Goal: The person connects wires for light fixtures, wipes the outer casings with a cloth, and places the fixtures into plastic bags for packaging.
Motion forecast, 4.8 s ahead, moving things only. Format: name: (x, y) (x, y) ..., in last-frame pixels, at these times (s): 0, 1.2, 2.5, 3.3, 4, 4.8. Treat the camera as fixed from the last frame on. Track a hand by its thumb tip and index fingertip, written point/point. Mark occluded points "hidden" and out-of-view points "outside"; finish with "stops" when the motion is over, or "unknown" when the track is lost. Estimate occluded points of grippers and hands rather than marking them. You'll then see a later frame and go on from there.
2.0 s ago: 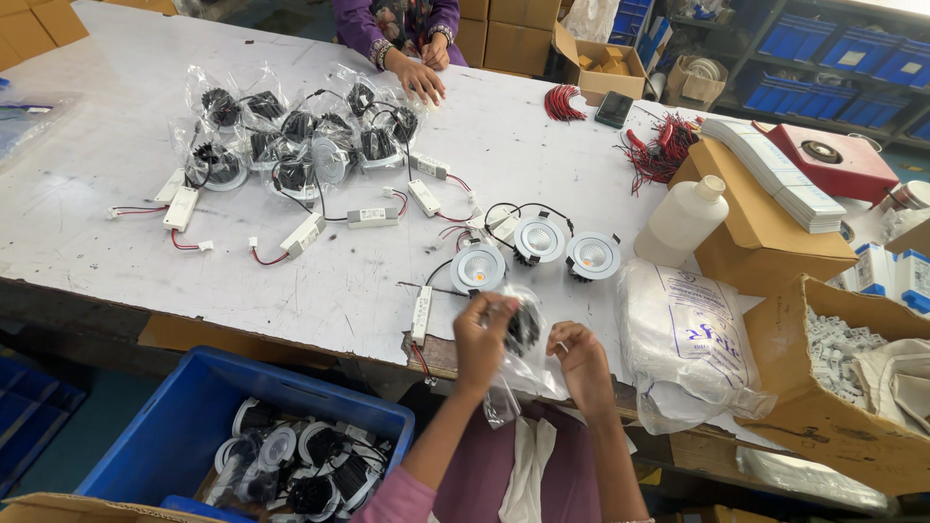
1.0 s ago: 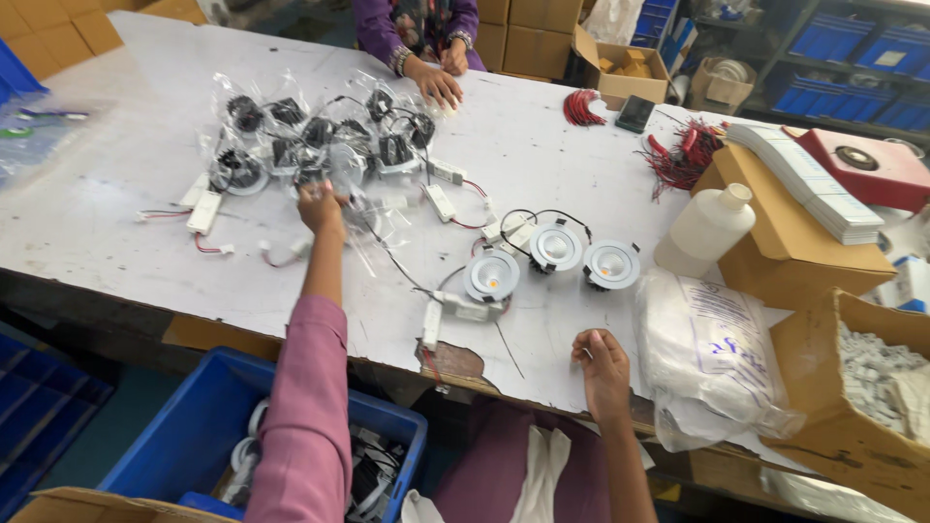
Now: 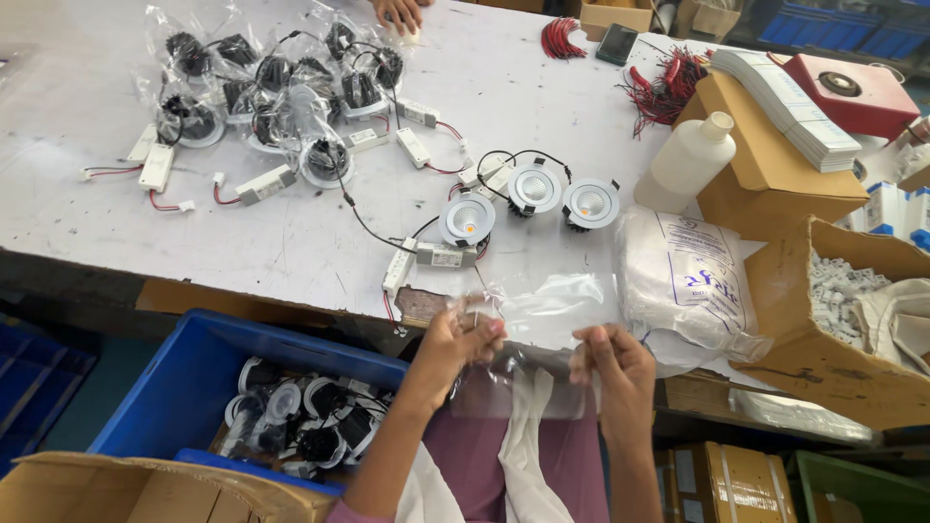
clear plastic bag: (530, 337) (510, 375) (474, 345) (481, 361) outside (531, 345)
left hand: (499, 323)/(488, 307) (528, 393)/(522, 403) (468, 347)/(471, 370) (527, 398)/(518, 421) outside (553, 413)/(522, 424)
right hand: (591, 332)/(576, 334) (522, 394)/(528, 412) (591, 409)/(579, 393) (520, 407)/(515, 419) (527, 415)/(533, 423) (557, 411)/(559, 421)

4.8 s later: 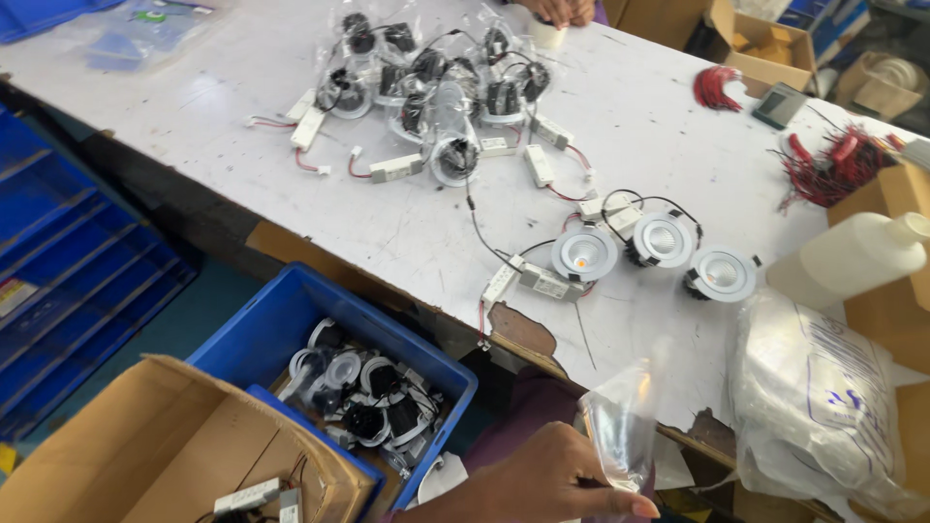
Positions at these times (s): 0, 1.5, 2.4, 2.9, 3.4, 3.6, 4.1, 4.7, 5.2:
clear plastic bag: (622, 424) (535, 458) (565, 461) (487, 395) (489, 392) (498, 387) (562, 335) (616, 406) (597, 387)
round white downlight with driver: (584, 254) (584, 254) (584, 254) (567, 248) (638, 339) (640, 356) (596, 352) (654, 363) (634, 366)
left hand: (636, 511)/(591, 504) (547, 421)/(522, 438) (535, 424)/(552, 448) (467, 390)/(472, 353) (469, 352)/(480, 351) (477, 344)/(482, 350) (535, 322)/(553, 328) (607, 346)/(622, 363) (591, 353)/(592, 352)
right hand: (614, 493)/(611, 503) (541, 487)/(545, 449) (586, 419)/(588, 430) (576, 237)/(586, 243) (654, 338)/(643, 343) (658, 350)/(645, 361) (634, 335)/(612, 352) (666, 387)/(638, 373) (640, 368)/(631, 369)

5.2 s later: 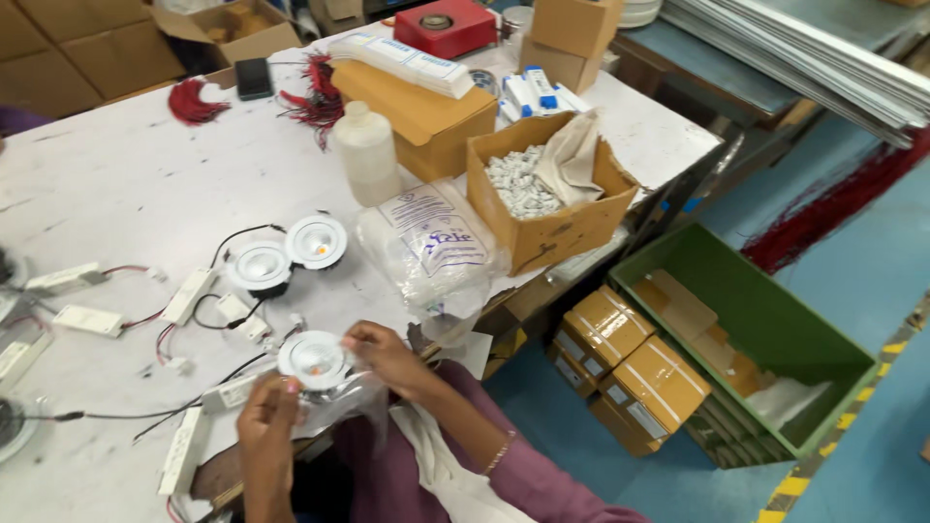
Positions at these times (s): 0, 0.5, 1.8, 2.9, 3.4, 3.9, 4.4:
clear plastic bag: (331, 392) (296, 366) (313, 379) (271, 359) (265, 359) (64, 292) (58, 307)
round white downlight with driver: (315, 362) (289, 361) (311, 374) (264, 364) (253, 356) (64, 300) (58, 314)
left hand: (292, 383)/(297, 379) (256, 347)/(250, 353) (288, 398)/(269, 390) (273, 387)/(242, 376) (248, 393)/(251, 368) (18, 267)/(39, 274) outside
right hand: (344, 342)/(343, 348) (303, 322)/(308, 322) (327, 345)/(327, 339) (278, 381)/(273, 382) (314, 352)/(308, 347) (331, 342)/(331, 337) (334, 333)/(334, 329)

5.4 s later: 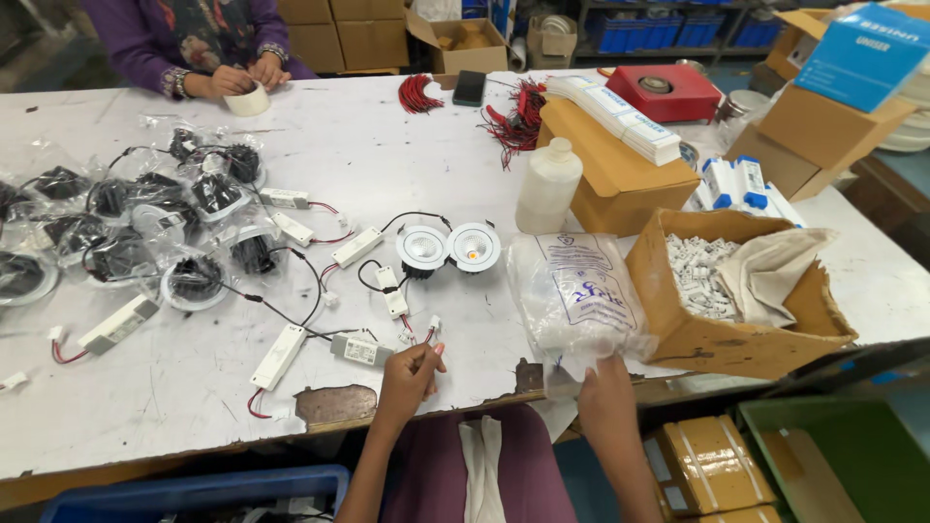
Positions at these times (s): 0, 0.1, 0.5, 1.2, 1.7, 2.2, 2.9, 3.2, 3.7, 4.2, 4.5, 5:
clear plastic bag: hidden hidden hidden hidden (526, 423) (542, 402) (441, 483) (443, 498) (273, 473) (137, 459) (303, 468) (471, 465)
left hand: (440, 347)/(440, 373) (440, 347)/(440, 372) (433, 347)/(437, 371) (426, 348)/(430, 373) (444, 414)/(437, 341) (418, 418)/(447, 419) (445, 518)/(429, 432) (405, 497)/(406, 499) (189, 470)/(214, 489) (110, 494)/outside (248, 472)/(258, 496) (408, 440)/(408, 442)
right hand: (582, 369)/(593, 343) (566, 359)/(584, 319) (559, 323)/(572, 306) (556, 320)/(565, 304) (554, 394)/(557, 388) (576, 369)/(572, 366) (483, 506)/(495, 505) (493, 481)/(501, 487) (469, 400)/(432, 403) (354, 508)/outside (399, 435)/(423, 381) (468, 414)/(461, 410)

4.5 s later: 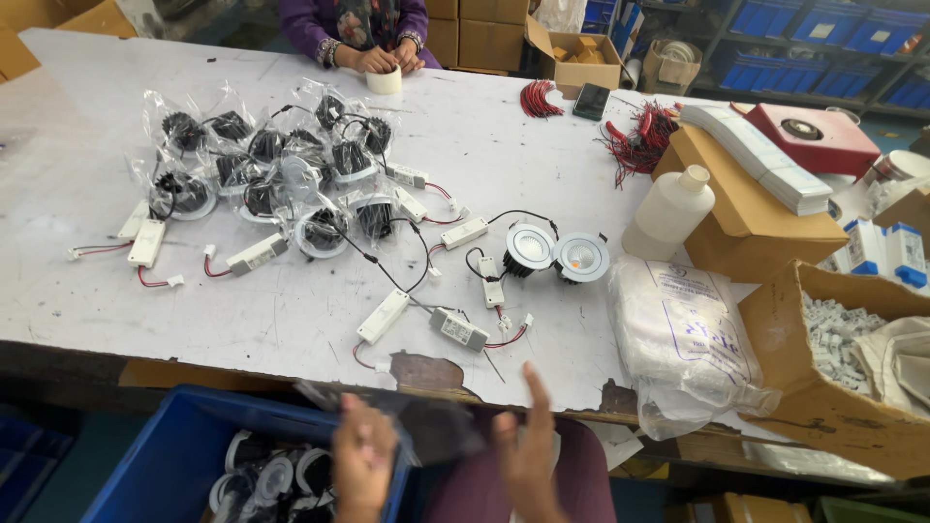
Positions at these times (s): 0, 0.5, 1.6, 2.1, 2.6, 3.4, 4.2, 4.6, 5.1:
clear plastic bag: (400, 418) (564, 465) (485, 413) (522, 427) (519, 418) (519, 429) (564, 450) (507, 406) (502, 379)
left hand: (353, 407)/(357, 431) (504, 422)/(501, 424) (470, 394)/(475, 397) (478, 388)/(482, 388) (465, 370)/(466, 370) (500, 404)/(498, 409) (512, 407)/(511, 425) (505, 405)/(496, 428) (517, 418)/(521, 425)
right hand: (504, 414)/(531, 370) (573, 415)/(561, 409) (497, 478)/(552, 363) (567, 386)/(560, 387) (586, 382)/(581, 390) (530, 415)/(515, 406) (518, 423)/(507, 436) (588, 411)/(580, 413) (531, 449)/(544, 418)

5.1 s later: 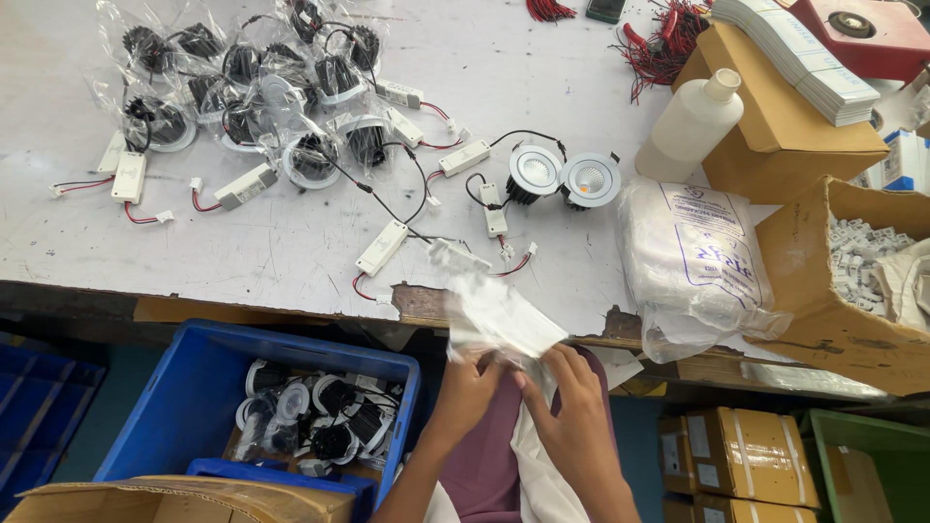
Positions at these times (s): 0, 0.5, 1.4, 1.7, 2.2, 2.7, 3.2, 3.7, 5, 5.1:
clear plastic bag: (497, 312) (533, 354) (518, 365) (537, 350) (524, 367) (523, 416) (567, 370) (589, 344) (485, 338) (497, 348)
round white downlight with driver: (535, 170) (535, 170) (535, 170) (535, 170) (535, 170) (535, 170) (535, 170) (535, 170) (536, 250) (539, 252)
left hand: (512, 349)/(517, 356) (523, 358)/(516, 381) (528, 363)/(509, 387) (499, 353)/(471, 367) (517, 343)/(496, 359) (515, 361)/(500, 361) (553, 323)/(552, 348) (531, 266)/(532, 285) (448, 262)/(456, 279) (459, 262)/(466, 282)
right hand: (524, 379)/(538, 349) (504, 386)/(512, 366) (526, 369)/(512, 385) (583, 342)/(588, 368) (524, 396)/(534, 356) (567, 413)/(546, 407) (592, 341)/(576, 342) (609, 300)/(600, 292) (529, 285)/(548, 258) (549, 294)/(551, 283)

